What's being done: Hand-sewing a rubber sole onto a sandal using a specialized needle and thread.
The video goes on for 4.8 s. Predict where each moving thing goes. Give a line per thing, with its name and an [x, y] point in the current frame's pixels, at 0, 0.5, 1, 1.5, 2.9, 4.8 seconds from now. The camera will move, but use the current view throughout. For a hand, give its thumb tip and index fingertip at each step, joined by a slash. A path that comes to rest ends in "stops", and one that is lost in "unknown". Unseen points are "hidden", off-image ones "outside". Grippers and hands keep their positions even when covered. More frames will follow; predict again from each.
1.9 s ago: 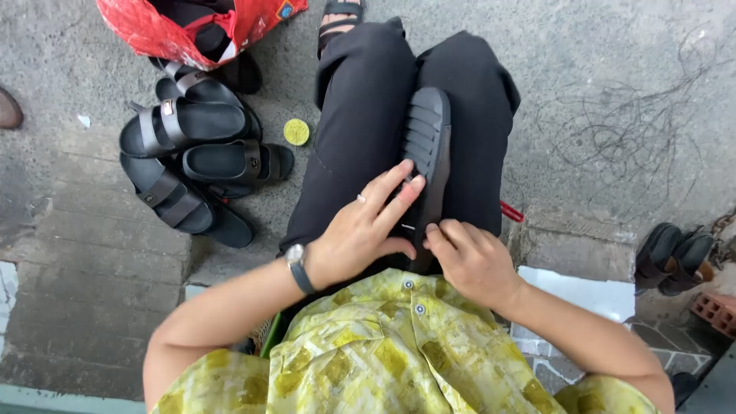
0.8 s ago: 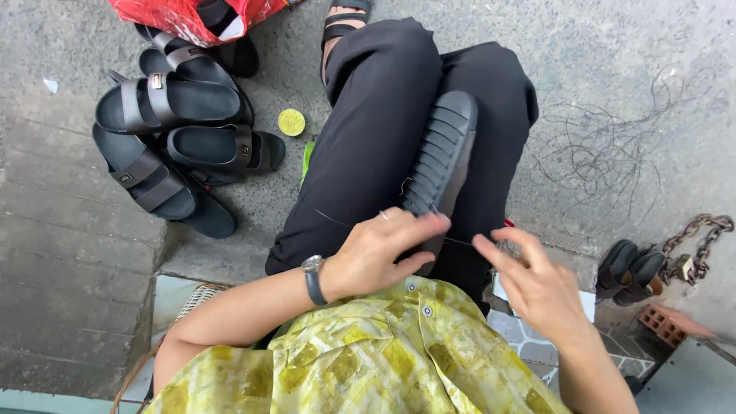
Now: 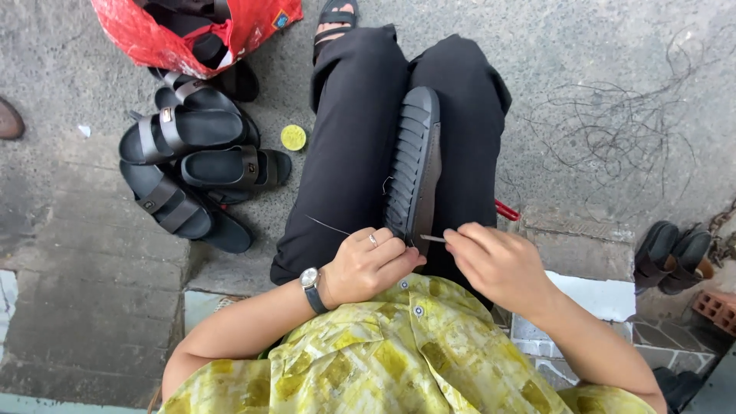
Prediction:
wooden-handled sewing awl: [442, 240] [445, 244] [448, 248] [460, 228] [435, 225] hidden
thin dark sewing thread: [336, 229] [465, 209] [413, 184] [397, 169] [321, 197] hidden
left hand: [420, 250]/[409, 259] [408, 247]/[388, 216] [385, 103]/[407, 143] [413, 240]/[417, 163] [409, 249]/[415, 174] [416, 250]/[424, 235]
right hand: [459, 246]/[446, 233] [532, 262]/[511, 228] [439, 241]/[429, 234] [461, 235]/[434, 212] [441, 244]/[432, 221] unknown

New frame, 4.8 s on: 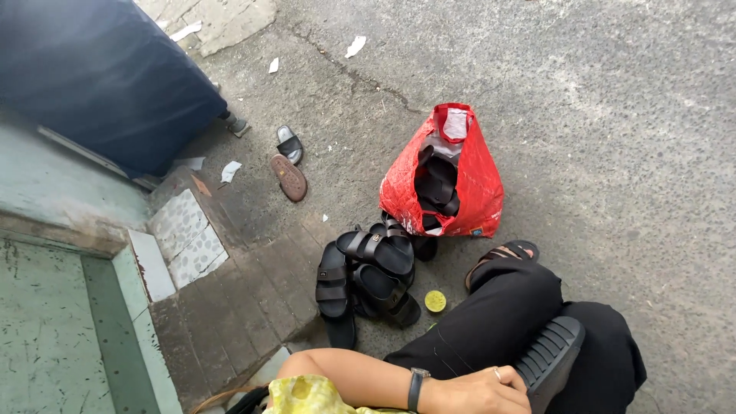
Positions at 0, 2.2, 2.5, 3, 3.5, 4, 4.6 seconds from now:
wooden-handled sewing awl: hidden hidden outside [554, 412] outside outside [539, 404]
thin dark sewing thread: hidden hidden hidden hidden [489, 316] [487, 312] [471, 315]
left hand: outside outside/[493, 385] [507, 375]/[508, 392] [535, 282]/[521, 303] [522, 407]/[548, 341] [517, 405]/[546, 342] [506, 396]/[516, 349]

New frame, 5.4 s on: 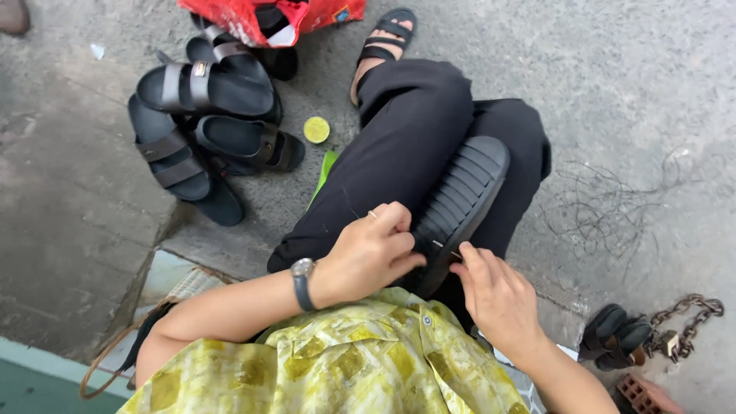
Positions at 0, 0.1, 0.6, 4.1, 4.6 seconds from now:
sandal with black ridged rubber sole: [458, 214] [459, 212] [455, 209] [446, 190] [446, 190]
thin dark sewing thread: [352, 207] [347, 218] [371, 218] hidden hidden
left hand: [427, 266]/[399, 258] [428, 278]/[445, 273] [455, 257]/[480, 253] [487, 153]/[485, 189] [477, 160]/[476, 195]
right hand: [453, 266]/[463, 245] [455, 264]/[459, 247] [515, 297]/[483, 275] unknown

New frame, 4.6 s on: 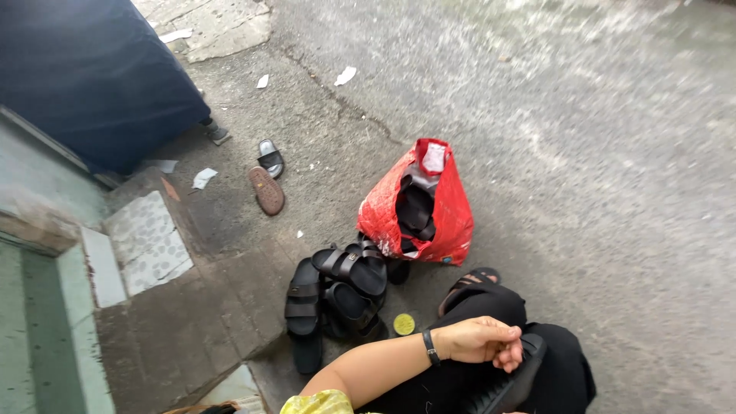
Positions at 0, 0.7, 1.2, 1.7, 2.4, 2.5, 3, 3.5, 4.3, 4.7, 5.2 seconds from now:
sandal with black ridged rubber sole: [508, 385] [508, 385] [508, 385] [498, 400] [509, 400] [506, 403] [509, 401] [509, 397] [501, 392] [512, 374] [509, 376]
wooden-handled sewing awl: hidden outside outside outside [505, 413] outside outside outside outside outside outside
thin dark sewing thread: hidden hidden hidden [451, 341] [452, 339] [500, 360] [427, 340] [443, 351] [442, 339] [517, 359] [479, 319]
left hand: [518, 331]/[517, 357] [449, 341]/[445, 348] [478, 412]/[496, 363] outside/[513, 361] outside/[514, 359] outside/[511, 362] [485, 384]/[494, 383] [504, 412]/[504, 393] [489, 410]/[472, 391] [528, 288]/[518, 316] [498, 398]/[525, 345]

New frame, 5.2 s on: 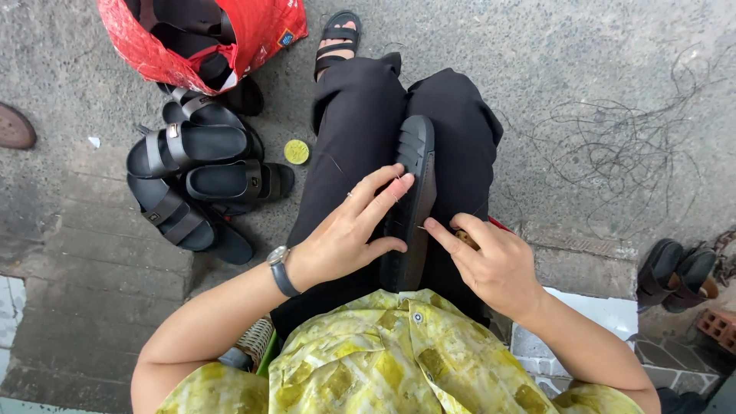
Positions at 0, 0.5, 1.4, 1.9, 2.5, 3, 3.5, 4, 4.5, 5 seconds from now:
sandal with black ridged rubber sole: [411, 202] [410, 202] [414, 197] [406, 199] [407, 198] [407, 198] [408, 195] [404, 199] [399, 199] [396, 192]
wooden-handled sewing awl: [457, 236] [447, 234] [470, 232] [468, 245] [466, 260] [458, 226] [452, 225] [428, 221] [446, 226] [428, 225]
thin dark sewing thread: [343, 173] [343, 177] [323, 214] [327, 219] [425, 222] [329, 160] [336, 166] [319, 191] [391, 174] [301, 218]
left hand: [409, 244]/[410, 175] [406, 247]/[409, 175] [420, 238]/[417, 206] [409, 246]/[398, 262] [406, 168]/[411, 207] [396, 217]/[402, 152] [408, 233]/[412, 165] [397, 230]/[370, 224] [405, 242]/[409, 174] [380, 253]/[393, 255]
right hand: [459, 246]/[432, 224] [456, 247]/[427, 220] [473, 246]/[451, 229] [473, 272]/[460, 268] [444, 246]/[433, 241] [462, 231]/[429, 211] [459, 233]/[430, 208] [430, 233]/[425, 211] [449, 231]/[423, 214] [427, 233]/[427, 209]

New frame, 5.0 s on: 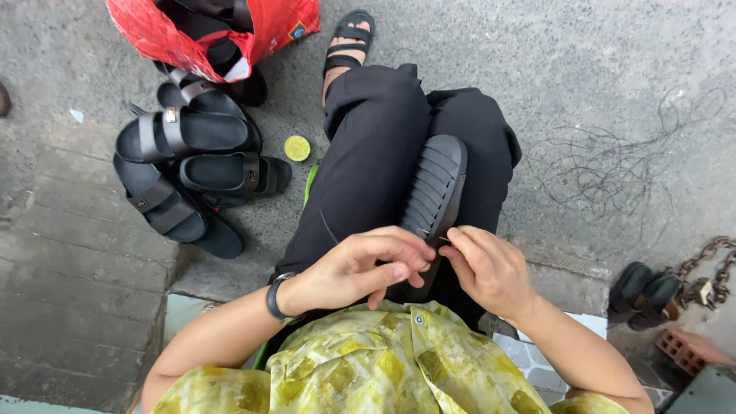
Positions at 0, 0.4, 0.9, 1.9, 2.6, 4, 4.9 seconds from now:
wooden-handled sewing awl: [449, 241] [502, 246] [498, 245] [489, 244] [446, 231] [453, 234] [475, 248]
thin dark sewing thread: [330, 228] [347, 225] [466, 267] [417, 201] [370, 173] [339, 213] [360, 212]
left hand: [409, 270]/[422, 273] [443, 250]/[444, 225] [438, 263]/[432, 269] [388, 131]/[407, 105] [443, 245]/[446, 196] [422, 232]/[418, 212] [451, 248]/[445, 253]
right hand: [445, 249]/[450, 227] [504, 258]/[481, 239] [493, 291]/[488, 277] [487, 247]/[461, 224] [451, 235]/[447, 224] [454, 243]/[454, 226] [484, 257]/[471, 240]

